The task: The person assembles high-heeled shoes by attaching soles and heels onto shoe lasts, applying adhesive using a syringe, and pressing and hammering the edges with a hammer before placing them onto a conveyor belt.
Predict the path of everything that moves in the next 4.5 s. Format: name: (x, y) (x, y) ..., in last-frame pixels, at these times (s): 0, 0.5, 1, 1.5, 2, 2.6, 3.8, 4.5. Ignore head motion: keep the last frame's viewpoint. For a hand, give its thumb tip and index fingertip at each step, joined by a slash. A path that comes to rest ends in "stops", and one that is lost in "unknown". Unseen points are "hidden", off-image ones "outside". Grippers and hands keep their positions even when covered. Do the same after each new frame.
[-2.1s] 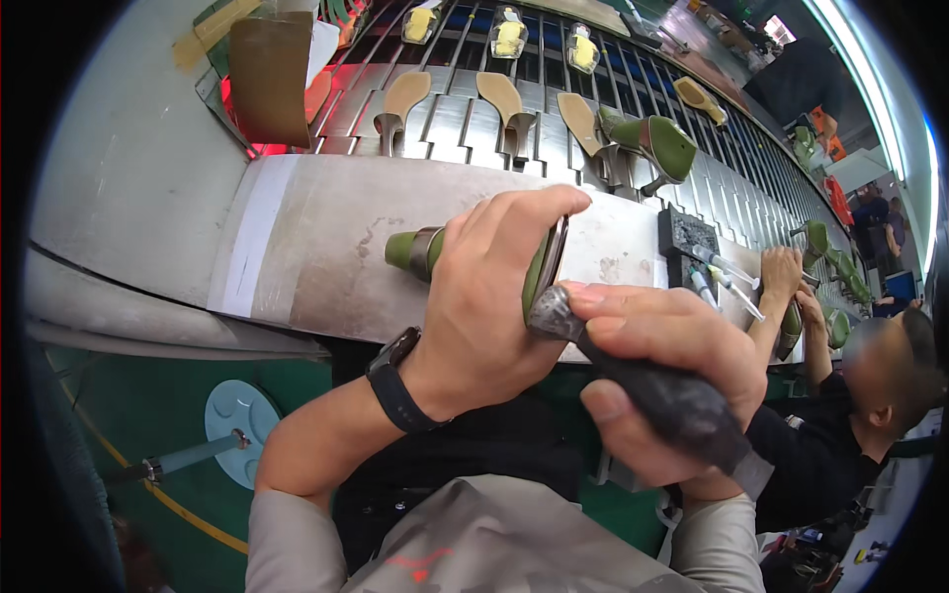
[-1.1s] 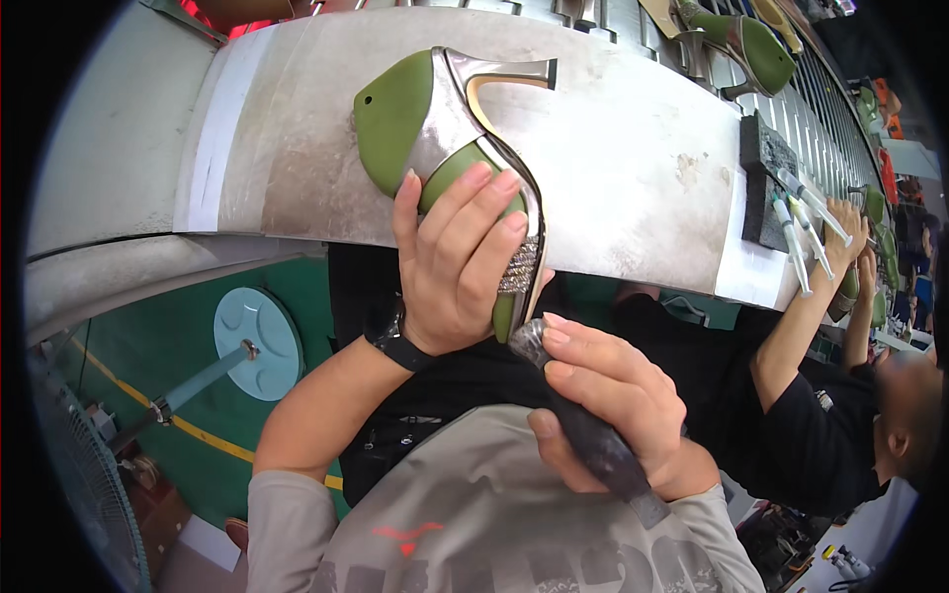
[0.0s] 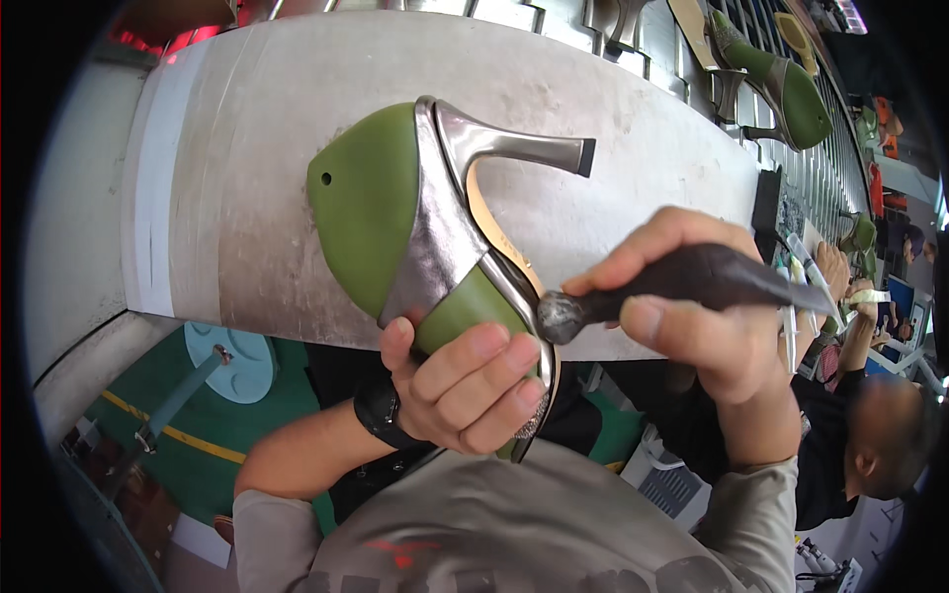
green high-heeled shoe on last: (442, 259) (451, 270) (437, 257) (442, 263) (465, 258) (410, 352) (479, 492) (569, 337)
dark cobbler's hammer: (690, 282) (664, 239) (659, 195) (605, 138) (667, 413) (674, 266) (690, 232) (690, 232)
left hand: (521, 378)/(532, 382) (534, 395)/(542, 398) (505, 364)/(510, 372) (518, 367)/(516, 377) (546, 362)/(538, 359) (482, 436)/(292, 348) (417, 556)/(439, 473) (300, 325)/(331, 225)
right hand: (641, 317)/(608, 275) (579, 257)/(560, 230) (720, 125)/(646, 140) (620, 38)/(574, 98) (744, 452)/(705, 414) (677, 264)/(698, 224) (514, 502)/(510, 525) (636, 458)/(610, 341)

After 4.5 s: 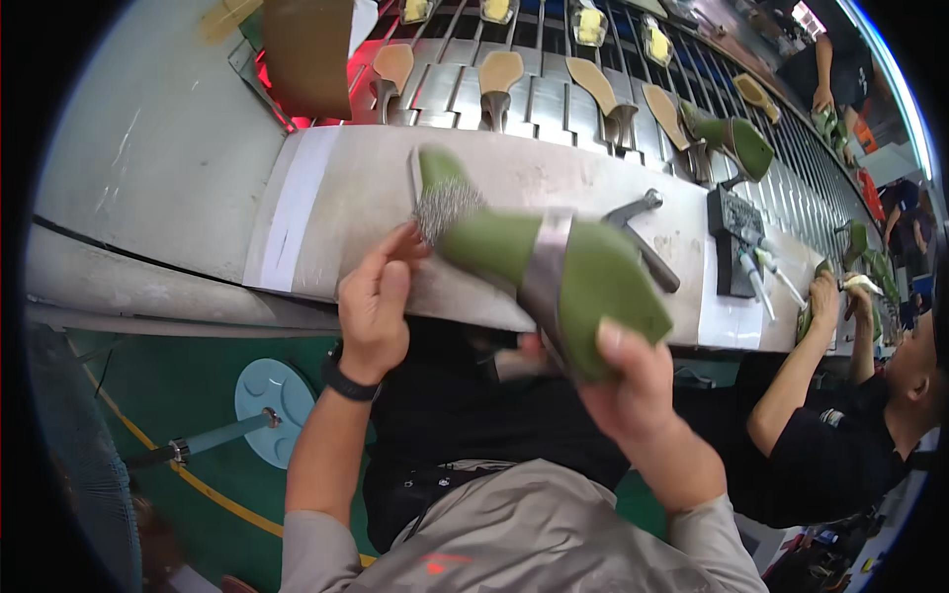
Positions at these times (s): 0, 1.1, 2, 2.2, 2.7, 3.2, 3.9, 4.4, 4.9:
green high-heeled shoe on last: (541, 267) (492, 57) stops
green lasted shoe upper with rhinestone strap: (655, 42) (655, 42) (655, 42) (655, 42) (669, 35) (376, 198) (409, 230) (388, 238) (458, 179)
tan sole with metallic heel: (675, 126) (680, 115) (698, 19) (674, 26) (706, 1) (588, 232) (537, 189) (544, 191) (556, 370)
left hand: (393, 260)/(413, 226) (442, 259)/(448, 246) (449, 294)/(444, 269) (458, 301)/(448, 280) (463, 278)/(457, 237) (436, 252)/(409, 210) (378, 202)/(402, 187) (321, 192)/(371, 171) (432, 185)/(431, 106)
right hand: (599, 332)/(567, 268) (673, 139)/(682, 129) (697, 37)/(708, 44) (668, 47)/(694, 45) (693, 49)/(713, 54) (584, 195)/(545, 206) (565, 166)/(539, 216) (554, 241)/(566, 231) (559, 387)/(547, 371)

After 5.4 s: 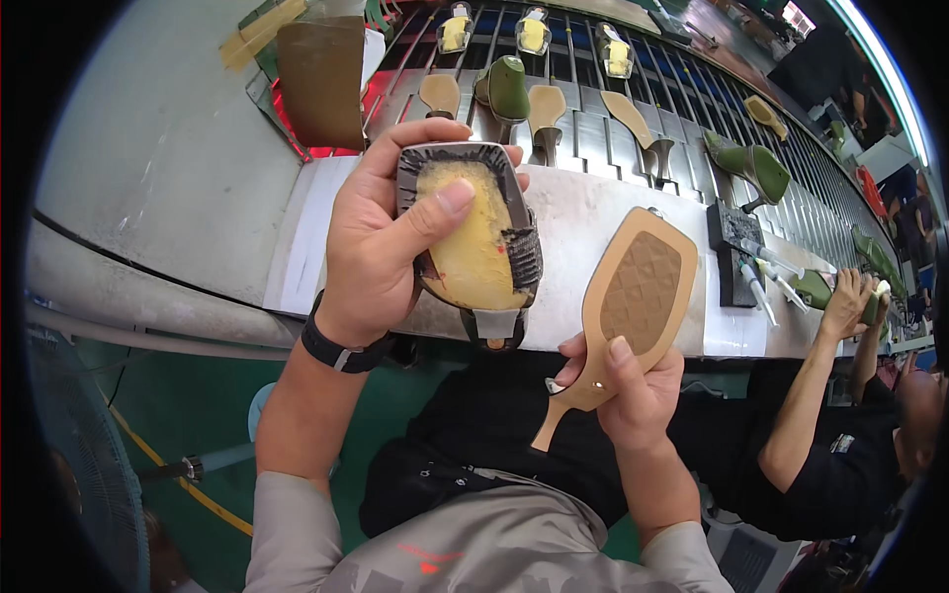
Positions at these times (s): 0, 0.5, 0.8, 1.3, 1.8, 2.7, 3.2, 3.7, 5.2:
green lasted shoe upper with rhinestone strap: (474, 237) (478, 241) (485, 266) (467, 276) (481, 278) (485, 205) (482, 206) (481, 212) (406, 333)
tan sole with metallic heel: (623, 319) (529, 336) (509, 349) (480, 334) (469, 348) (521, 210) (516, 207) (513, 211) (369, 382)
left hand: (460, 181)/(468, 123) (492, 252)/(493, 182) (420, 302)/(487, 203) (473, 387)/(486, 225) (397, 256)/(468, 239) (514, 242)/(501, 124) (512, 236)/(502, 127) (496, 242)/(493, 128) (423, 425)/(394, 287)
right hand: (614, 340)/(588, 322) (531, 355)/(487, 359) (511, 368)/(479, 391) (502, 364)/(470, 380) (483, 375)/(460, 399) (535, 249)/(507, 255) (522, 249)/(499, 252) (537, 241)/(500, 251) (425, 375)/(447, 361)

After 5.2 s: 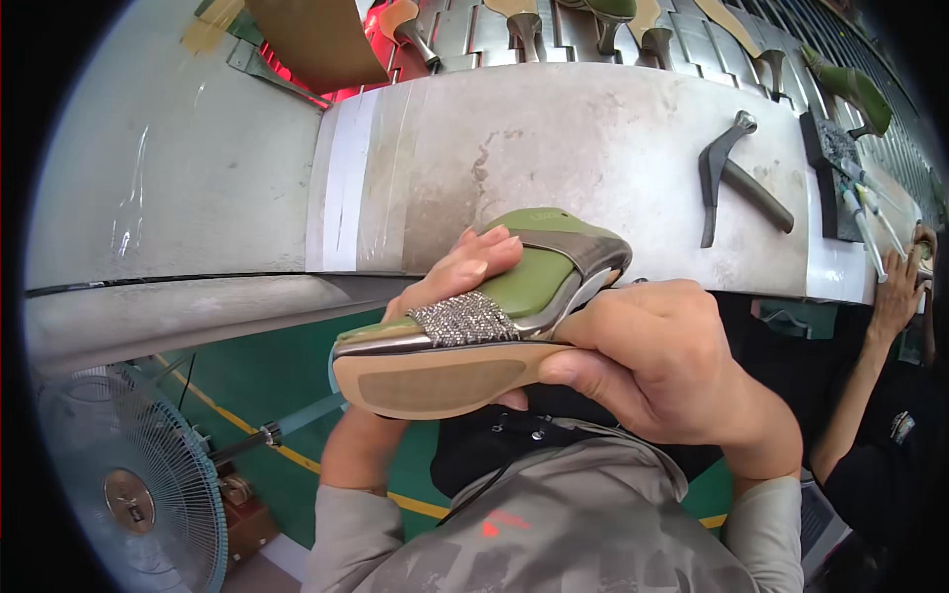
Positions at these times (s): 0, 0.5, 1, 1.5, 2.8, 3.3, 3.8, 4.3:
green lasted shoe upper with rhinestone strap: (504, 296) (503, 294) (526, 308) (622, 232) (527, 220) (542, 204) (564, 215) (580, 206)
tan sole with metallic heel: (467, 378) (474, 380) (516, 404) (660, 254) (547, 267) (573, 226) (597, 214) (616, 195)
left hand: (533, 405)/(485, 246) (532, 414)/(454, 275) (523, 369)/(507, 303) (626, 143)/(626, 95) (459, 128)/(568, 162) (478, 53)/(580, 99) (563, 49)/(601, 84) (574, 47)/(597, 63)
right hand: (545, 365)/(570, 341) (545, 359)/(581, 325) (562, 379)/(597, 338) (662, 235)/(697, 200) (591, 270)/(555, 219) (591, 182)/(564, 130) (580, 130)/(579, 90) (597, 172)/(641, 185)

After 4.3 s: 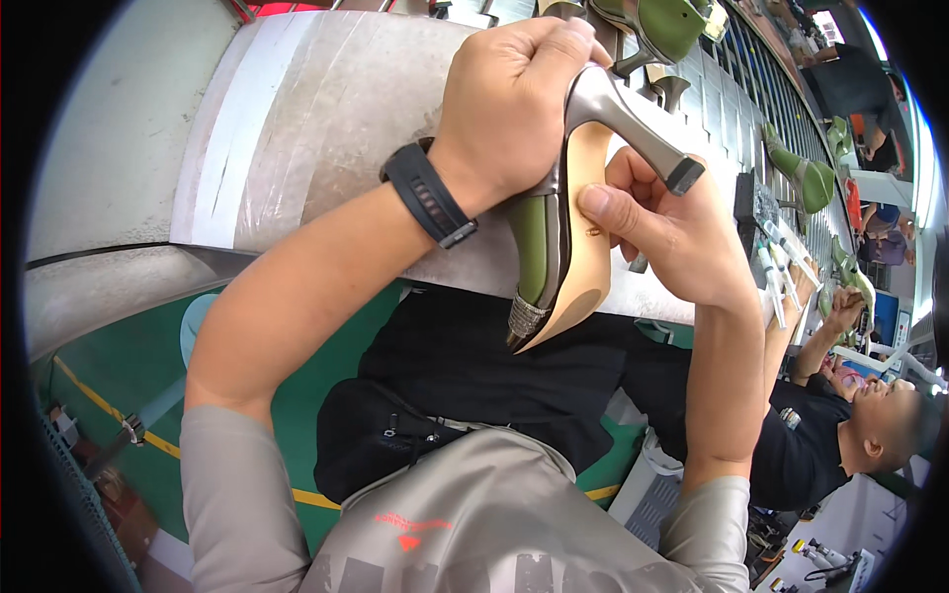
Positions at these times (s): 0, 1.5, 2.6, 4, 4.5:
green lasted shoe upper with rhinestone strap: (541, 215) (567, 219) (545, 171) (563, 168) (588, 156)
tan sole with metallic heel: (587, 215) (610, 214) (527, 221) (545, 229) (589, 201)
left hand: (614, 47)/(611, 68) (637, 28)/(625, 77) (497, 246)/(529, 164) (528, 260)/(568, 165) (577, 204)/(596, 104)
right hand: (577, 186)/(610, 209) (609, 246)/(596, 171) (537, 215)/(593, 135) (566, 198)/(586, 119) (616, 200)/(640, 114)

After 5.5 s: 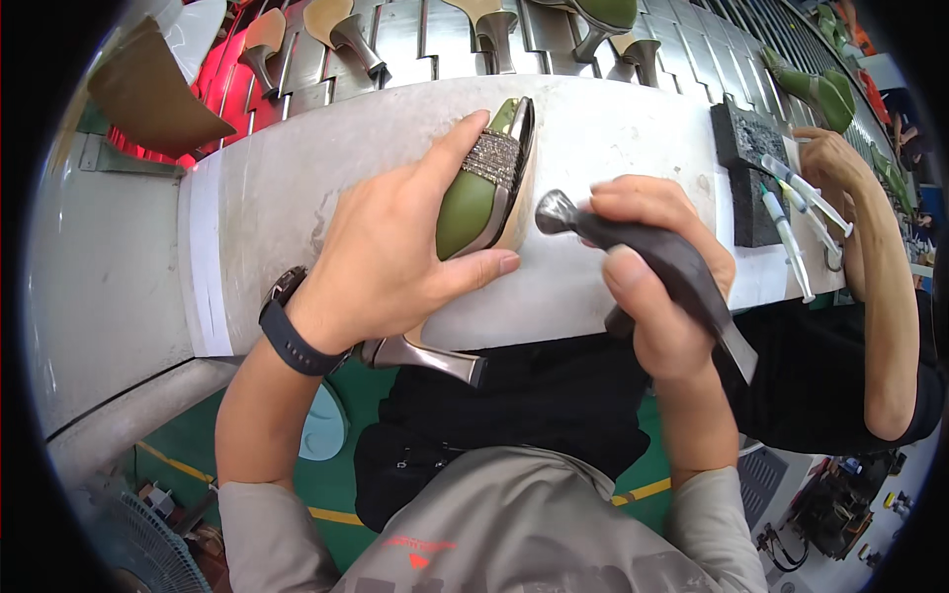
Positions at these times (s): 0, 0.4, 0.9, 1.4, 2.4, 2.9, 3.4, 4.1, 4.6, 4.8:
dark cobbler's hammer: (660, 267) (570, 302) (502, 374) (548, 402) (626, 284) (634, 231) (641, 199) (646, 181) (627, 102) (651, 135)
green lasted shoe upper with rhinestone strap: (467, 215) (474, 213) (476, 209) (459, 228) (488, 209) (495, 210) (495, 208) (492, 204) (488, 205) (354, 127)
tan sole with metallic heel: (504, 245) (490, 259) (484, 260) (469, 280) (508, 239) (514, 230) (509, 231) (514, 229) (516, 227) (423, 94)
left hand: (489, 252)/(477, 112) (482, 255)/(480, 112) (446, 206)/(477, 128) (451, 165)/(473, 136) (497, 248)/(506, 102) (494, 254)/(514, 106) (487, 257)/(504, 109) (498, 258)/(502, 104) (498, 250)/(491, 95) (512, 202)/outside
right hand: (593, 255)/(601, 198) (528, 286)/(540, 227) (453, 361)/(461, 307) (486, 343)/(495, 298) (560, 268)/(579, 216) (599, 237)/(587, 198) (590, 211)/(585, 170) (583, 209)/(568, 169) (588, 74)/(568, 78) (611, 106)/(593, 105)

